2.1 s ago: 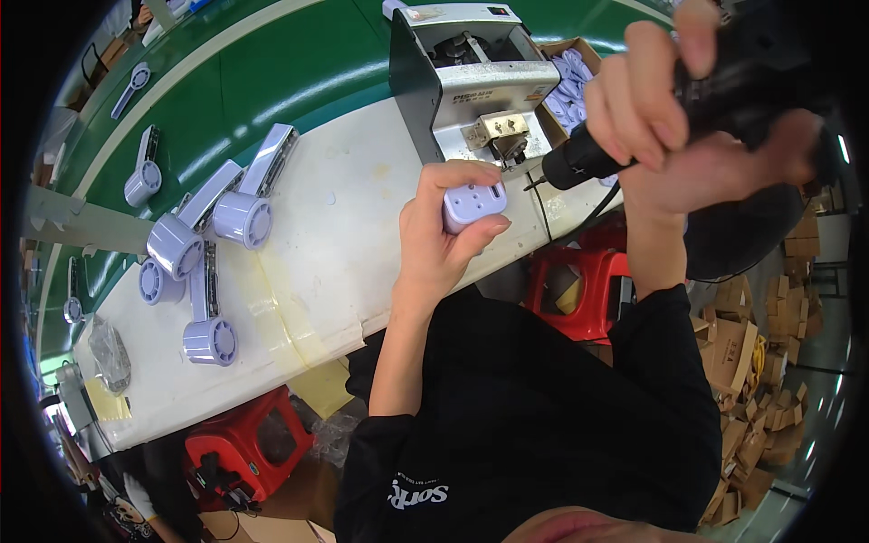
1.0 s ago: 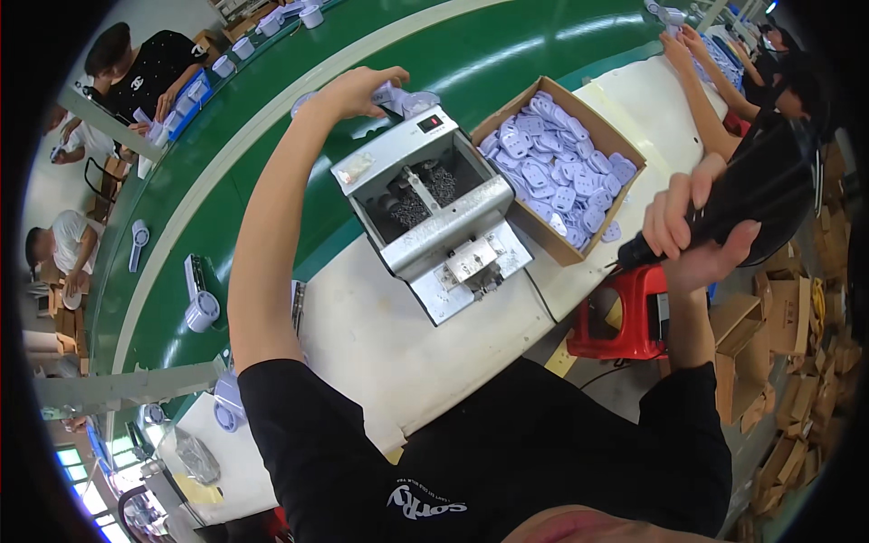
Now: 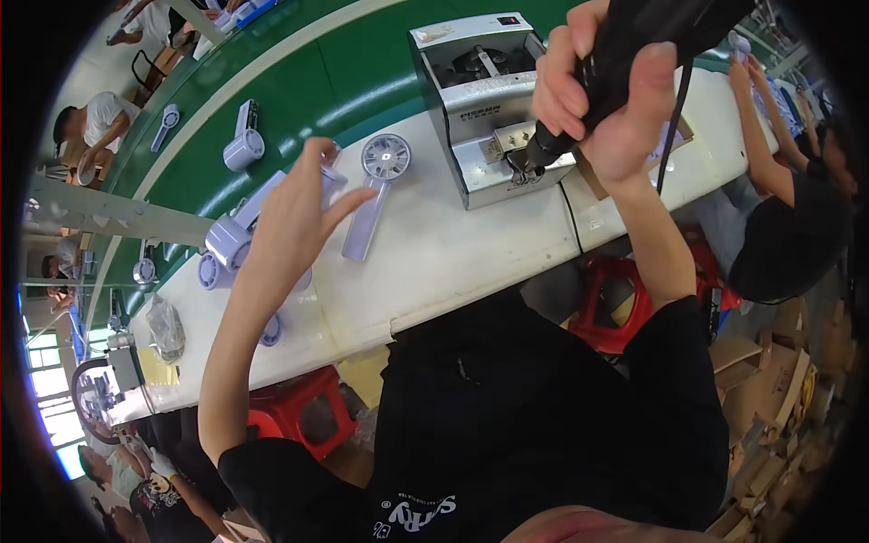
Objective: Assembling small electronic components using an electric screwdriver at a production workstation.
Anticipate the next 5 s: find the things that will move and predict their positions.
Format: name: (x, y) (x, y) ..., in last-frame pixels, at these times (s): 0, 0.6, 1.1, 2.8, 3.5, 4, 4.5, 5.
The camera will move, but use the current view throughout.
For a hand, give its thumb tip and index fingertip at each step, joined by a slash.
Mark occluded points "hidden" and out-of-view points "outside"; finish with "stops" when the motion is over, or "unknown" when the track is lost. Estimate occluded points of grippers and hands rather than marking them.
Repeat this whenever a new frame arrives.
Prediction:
black electric screwdriver: (625, 61) (630, 53) (658, 42) (679, 109) hidden hidden hidden (282, 2)
lavender handheld fan: (323, 187) (434, 199) (443, 206) (451, 214) (461, 212) stops
left hand: (367, 199)/(336, 165) (467, 206)/(433, 171) (464, 219)/(442, 179) (485, 238)/(454, 187) (500, 221)/(462, 186) (506, 221)/(468, 184) (504, 222)/(469, 187) (500, 216)/(466, 182)
right hand: (737, 138)/(630, 71) (740, 103)/(639, 57) unknown

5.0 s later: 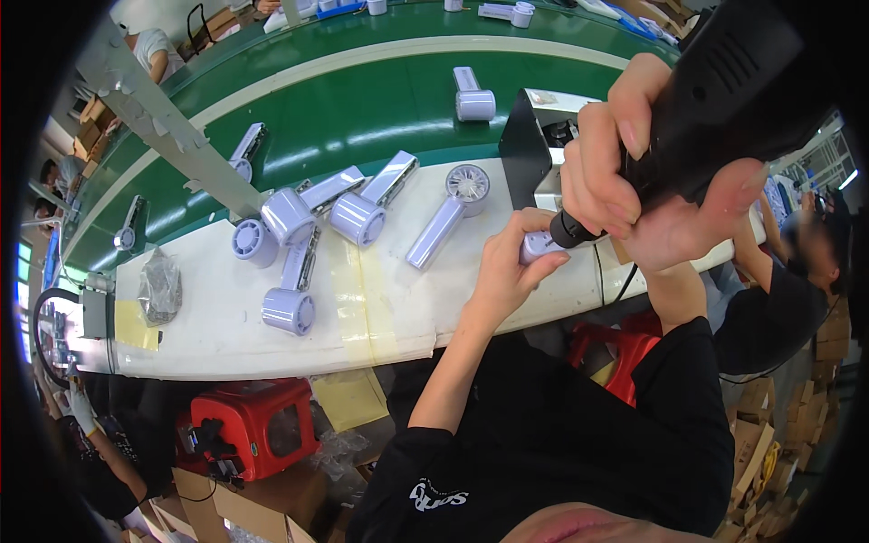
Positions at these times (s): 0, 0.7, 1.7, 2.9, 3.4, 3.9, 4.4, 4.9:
black electric screwdriver: (693, 129) (771, 150) (612, 144) (555, 230) (561, 208) (710, 187) (675, 167) (705, 194)
lavender handheld fan: (542, 246) (490, 228) (499, 84) (499, 84) (499, 84) (499, 84) (499, 84) hidden
lavender handheld fan: (472, 98) (472, 98) (503, 87) (532, 288) (537, 285) (527, 254) (538, 254) (541, 251)
left hand: (569, 257)/(549, 224) (517, 216)/(489, 189) (520, 81)/(504, 78) (563, 333)/(555, 236) (570, 341)/(560, 246) (573, 272)/(552, 229) (573, 268)/(553, 232) (574, 265)/(554, 231)
right hand: (795, 196)/(627, 128) (765, 176)/(730, 142) (614, 171)/(620, 157) (585, 312)/(569, 210) (572, 310)/(565, 209) (742, 178)/(687, 148) (695, 184)/(638, 150) (747, 233)/(669, 189)

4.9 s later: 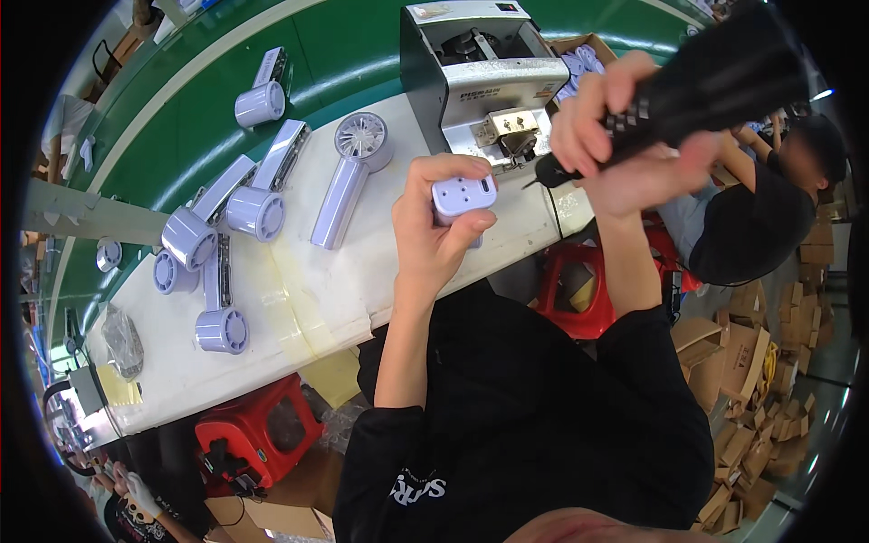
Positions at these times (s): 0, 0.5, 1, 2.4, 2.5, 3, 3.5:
black electric screwdriver: (679, 98) (667, 38) (620, 29) (618, 42) (620, 43) (679, 66) (628, 70)

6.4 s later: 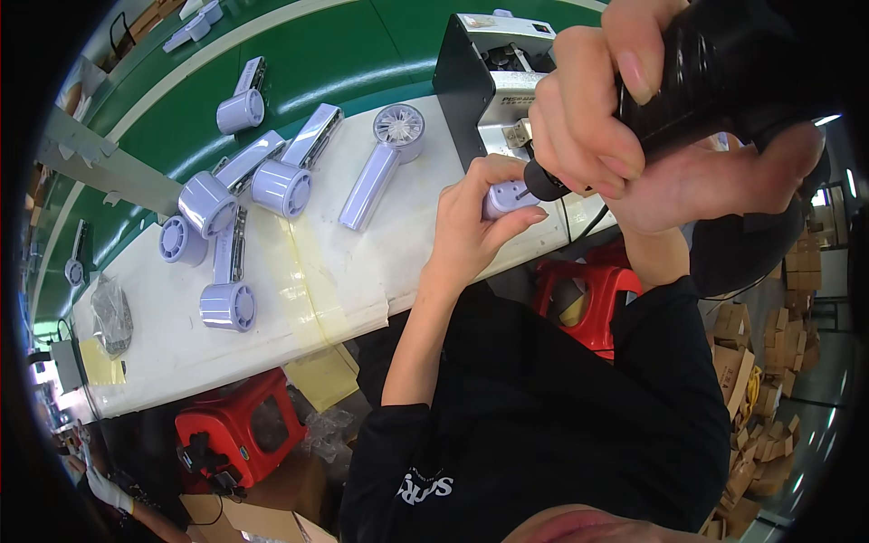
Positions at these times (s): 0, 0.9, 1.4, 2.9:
black electric screwdriver: (686, 88) (634, 91) (601, 119) (655, 118)
lavender handheld fan: (511, 198) outside outside outside
left hand: (547, 216)/(518, 176) (462, 10)/outside (546, 29)/(505, 35) (301, 71)/(276, 71)
right hand: (819, 158)/(639, 82) (632, 118)/(642, 109) (613, 150)/(620, 129) (633, 133)/(633, 134)

